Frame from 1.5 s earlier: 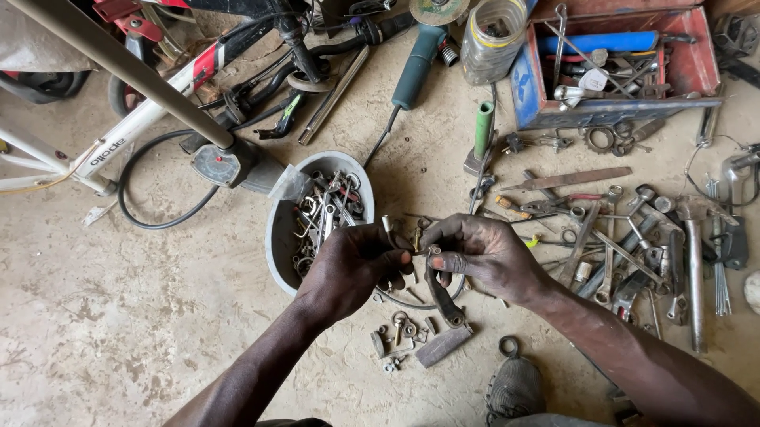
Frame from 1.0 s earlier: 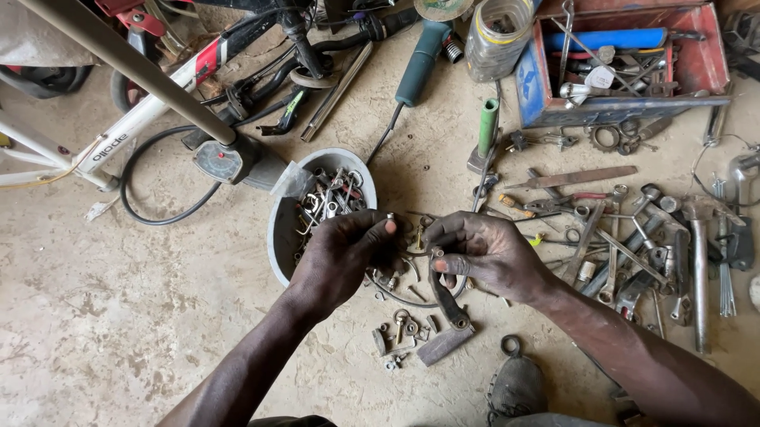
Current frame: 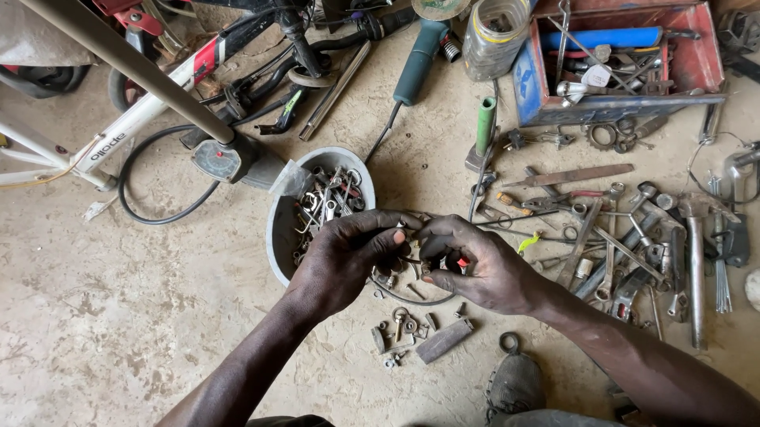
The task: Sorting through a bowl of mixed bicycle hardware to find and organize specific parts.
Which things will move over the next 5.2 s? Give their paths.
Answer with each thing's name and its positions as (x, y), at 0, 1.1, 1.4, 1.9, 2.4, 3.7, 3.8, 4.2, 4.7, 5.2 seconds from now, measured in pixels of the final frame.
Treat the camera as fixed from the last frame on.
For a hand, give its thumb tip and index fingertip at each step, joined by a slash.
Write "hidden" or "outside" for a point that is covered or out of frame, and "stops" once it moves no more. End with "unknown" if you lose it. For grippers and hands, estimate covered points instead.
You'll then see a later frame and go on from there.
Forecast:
dark curved metal brake arm: (435, 261) (428, 259) (431, 256) (426, 255) (432, 263) (399, 279) (399, 278) (394, 281) (395, 282) (397, 275)
small silver bolt: (401, 225) (376, 226) (373, 222) (359, 213) (348, 214) (366, 262) (368, 258) (359, 263) stops
left hand: (403, 232)/(414, 223) (383, 235)/(397, 231) (381, 230)/(393, 224) (365, 219)/(380, 215) (354, 223)/(365, 225) (376, 275)/(368, 272) (371, 267)/(381, 259) (371, 273)/(359, 275) (369, 274)/(357, 280) (373, 280)/(372, 273)
right hand: (429, 276)/(422, 231) (424, 267)/(424, 234) (429, 258)/(429, 225) (440, 252)/(444, 214) (433, 245)/(426, 227) (415, 279)/(404, 270) (416, 276)/(405, 267) (412, 280)/(399, 266) (410, 281)/(400, 270) (414, 274)/(403, 265)

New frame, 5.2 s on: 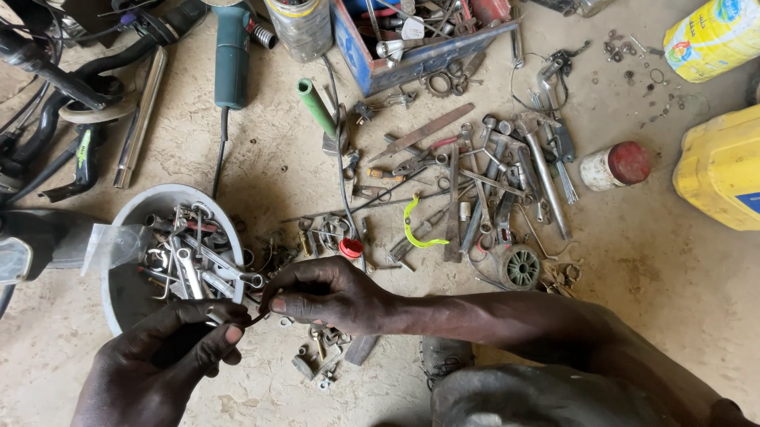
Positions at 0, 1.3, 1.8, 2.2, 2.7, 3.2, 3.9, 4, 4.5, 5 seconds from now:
dark curved metal brake arm: (262, 313) (263, 306) (261, 305) (261, 304) (260, 302) (264, 298) (263, 298) (263, 296) (265, 289) (261, 298)
small silver bolt: (215, 318) (214, 307) (209, 305) (208, 303) (207, 297) (216, 291) (208, 297) (209, 298) (210, 302) (200, 312)
left hand: (236, 330)/(235, 322) (229, 318)/(230, 315) (232, 319)/(214, 324) (230, 315)/(212, 322) (228, 309)/(211, 315) (236, 296)/(219, 308) (224, 304)/(228, 318) (226, 306)/(226, 319) (224, 310)/(224, 326) (216, 320)/(219, 335)
right hand: (277, 305)/(264, 299) (281, 296)/(267, 290) (279, 298)/(264, 290) (279, 297)/(265, 291) (279, 291)/(266, 288) (284, 289)/(270, 289) (292, 286)/(272, 283) (292, 285)/(275, 282) (297, 274)/(281, 275) (294, 274)/(277, 278)

